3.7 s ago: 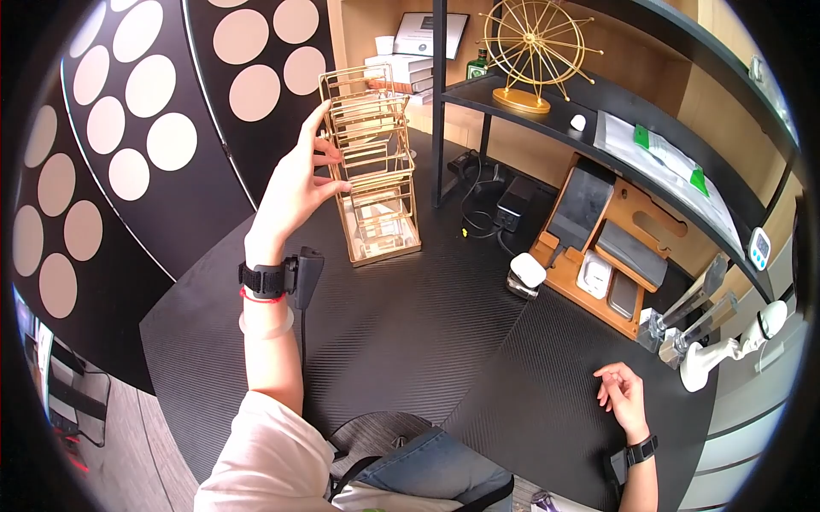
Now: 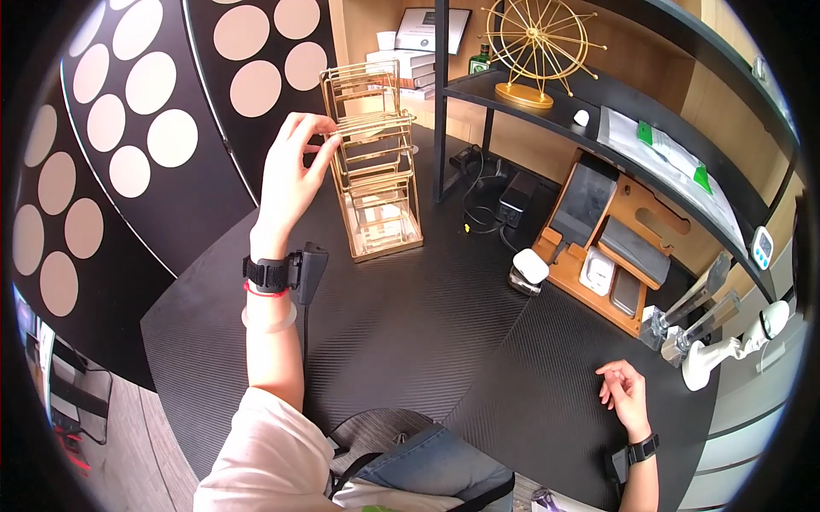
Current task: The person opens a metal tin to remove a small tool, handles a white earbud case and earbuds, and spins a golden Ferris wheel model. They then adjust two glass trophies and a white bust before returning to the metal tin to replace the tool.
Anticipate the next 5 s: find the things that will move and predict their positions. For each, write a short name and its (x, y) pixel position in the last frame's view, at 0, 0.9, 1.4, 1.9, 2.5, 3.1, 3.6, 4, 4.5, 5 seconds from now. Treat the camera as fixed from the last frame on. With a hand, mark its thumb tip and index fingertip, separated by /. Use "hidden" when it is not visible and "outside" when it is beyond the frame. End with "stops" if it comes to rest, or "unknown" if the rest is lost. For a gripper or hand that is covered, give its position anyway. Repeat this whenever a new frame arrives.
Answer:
white earbud case: (530, 265) (530, 265) (530, 265) (530, 265) (530, 265) (530, 265) (531, 268) (570, 332) (571, 340) (581, 338)
left hand: (338, 138)/(334, 130) (344, 154)/(319, 97) (348, 161)/(330, 102) (339, 145)/(333, 128) (333, 133)/(334, 124) (433, 177)/(429, 142) (521, 281)/(541, 253) (562, 347)/(578, 320) (561, 356)/(575, 328) (574, 339)/(576, 321)

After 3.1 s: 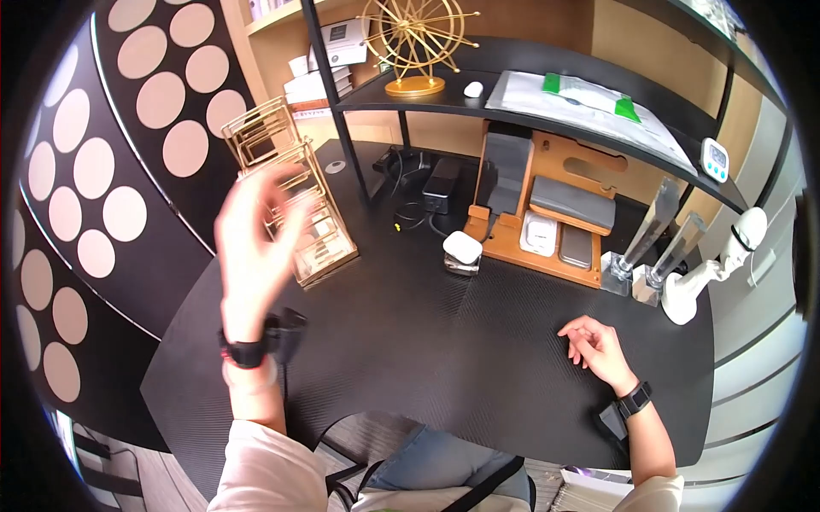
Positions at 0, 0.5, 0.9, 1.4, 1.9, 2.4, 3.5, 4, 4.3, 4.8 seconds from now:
white earbud case: (463, 247) (464, 249) (518, 301) (524, 308) (534, 304) (533, 310) (553, 302) (547, 298) (557, 295) (557, 295)
dark metal tin body: (460, 265) (460, 265) (460, 265) (460, 265) (460, 265) (460, 265) (471, 263) (496, 290) (517, 307) (523, 306)
metal tin lid: hidden hidden hidden hidden hidden hidden hidden (513, 292) (533, 310) (542, 310)
left hand: (308, 199)/(297, 170) (454, 264)/(468, 232) (511, 318)/(520, 288) (515, 328)/(522, 296) (522, 307)/(522, 289) (520, 304)/(525, 289) (477, 281)/(480, 249) (504, 313)/(508, 269) (526, 335)/(534, 290) (524, 316)/(531, 293)
right hand: (572, 332)/(562, 335) (571, 332)/(561, 334) (558, 333)/(561, 306) (526, 331)/(531, 299) (521, 331)/(540, 298) (532, 320)/(537, 298) (546, 308)/(552, 287) (548, 304)/(556, 286) (527, 333)/(540, 291) (531, 331)/(544, 289)

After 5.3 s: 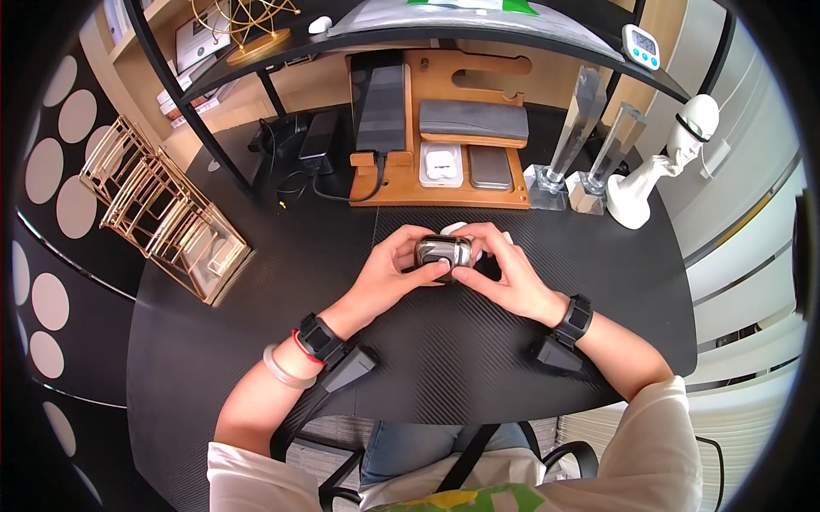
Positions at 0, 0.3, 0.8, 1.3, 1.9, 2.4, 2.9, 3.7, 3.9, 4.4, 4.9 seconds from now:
dark metal tin body: (439, 252) (424, 239) (411, 238) (414, 238) (430, 249) (439, 254) (425, 246) (434, 257) stops
metal tin lid: (465, 252) (475, 247) (492, 232) (481, 243) (469, 256) (465, 257) (447, 247) (457, 258) stops
left hand: (442, 268)/(439, 239) (422, 239)/(430, 225) (401, 226)/(416, 220) (403, 228)/(416, 217) (437, 252)/(439, 223) (443, 272)/(447, 237) (427, 242)/(428, 223) (439, 258)/(432, 233) (438, 260)/(430, 236) (436, 258)/(432, 238) (438, 258)/(439, 233)
right hand: (453, 280)/(453, 235) (475, 244)/(462, 218) (474, 241)/(485, 205) (467, 251)/(476, 222) (457, 275)/(458, 244) (454, 280)/(464, 263) (460, 277)/(459, 221) (454, 288)/(451, 231) stops

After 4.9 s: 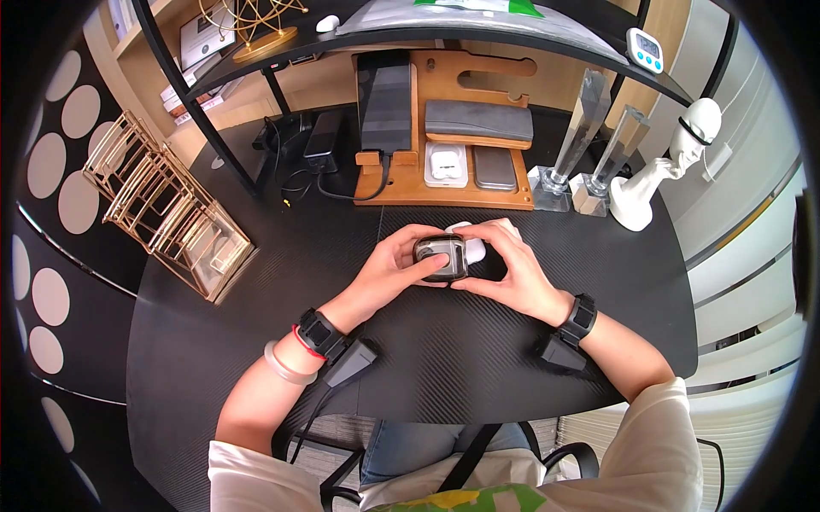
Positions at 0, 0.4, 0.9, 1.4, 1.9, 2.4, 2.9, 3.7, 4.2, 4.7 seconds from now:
dark metal tin body: (438, 257) (438, 257) (437, 257) (439, 257) (439, 257) (438, 259) (438, 257) (422, 240) stops
metal tin lid: (461, 257) (462, 257) (462, 256) (462, 256) (462, 256) (462, 258) (462, 256) (485, 221) stops
left hand: (443, 257)/(445, 233) (445, 261)/(448, 236) (445, 260)/(448, 235) (443, 259)/(448, 235) (444, 259)/(448, 236) (443, 262)/(447, 237) (444, 260)/(448, 235) (423, 239)/(428, 218) stops
right hand: (458, 289)/(459, 232) (459, 288)/(459, 231) (459, 287)/(457, 231) (460, 286)/(457, 230) (460, 286)/(457, 231) (459, 287)/(458, 232) (459, 287)/(457, 230) (476, 248)/(487, 204) stops

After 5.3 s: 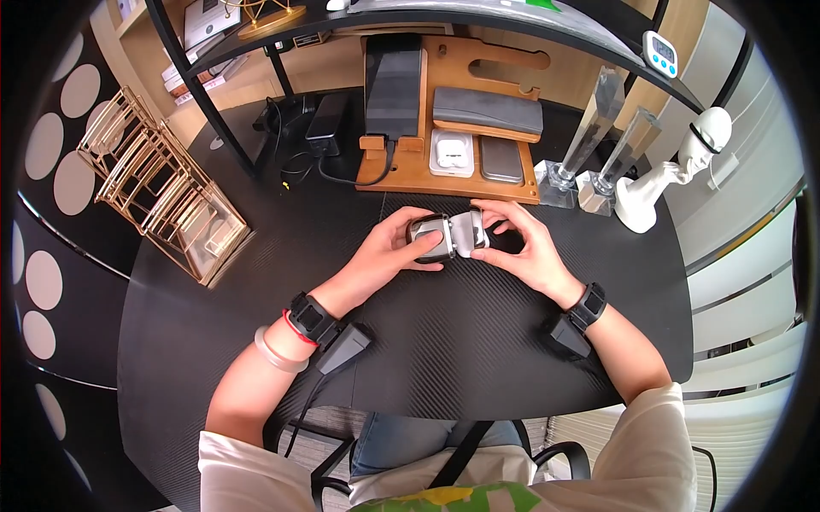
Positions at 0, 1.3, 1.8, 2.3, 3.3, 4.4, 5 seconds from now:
metal tin lid: (478, 229) (466, 243) (467, 243) (467, 247) (510, 225) (469, 243) (464, 243)
left hand: (436, 235)/(441, 220) (444, 251)/(447, 221) (446, 254)/(448, 223) (444, 249)/(445, 226) (425, 228)/(428, 204) (443, 247)/(443, 220) (443, 246)/(444, 220)
right hand: (474, 259)/(475, 203) (464, 275)/(464, 221) (464, 275)/(469, 222) (461, 279)/(464, 221) (529, 210)/(487, 233) (460, 276)/(470, 216) (460, 277)/(463, 214)

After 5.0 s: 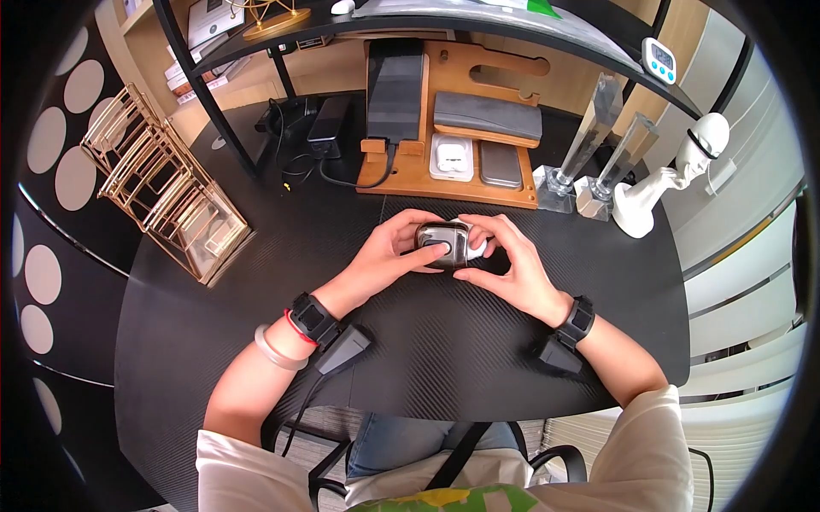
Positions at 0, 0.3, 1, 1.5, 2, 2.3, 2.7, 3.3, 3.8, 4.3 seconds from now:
white earbud case: (471, 241) (471, 241) (471, 241) (471, 241) (471, 241) (471, 241) (471, 241) (463, 242) (446, 259) (441, 255)
dark metal tin body: (439, 244) (440, 244) (362, 210) (325, 205) (322, 201) (324, 200) (332, 196) stops
metal tin lid: (463, 246) (463, 245) (383, 209) hidden hidden hidden hidden hidden hidden hidden
left hand: (442, 249)/(443, 223) (441, 251)/(441, 222) (369, 203)/(364, 190) (324, 200)/(316, 194) (340, 221)/(304, 199) (351, 219)/(305, 195) (360, 217)/(311, 198) (447, 277)/(443, 229) (446, 260)/(440, 233) (437, 255)/(440, 229)
right hand: (458, 280)/(462, 217) (459, 277)/(460, 220) (496, 227)/(479, 226) (507, 215)/(488, 221) (501, 218)/(487, 220) (497, 220)/(486, 223) (489, 227)/(483, 224) (467, 272)/(467, 220) (454, 286)/(454, 224) (464, 264)/(452, 227)

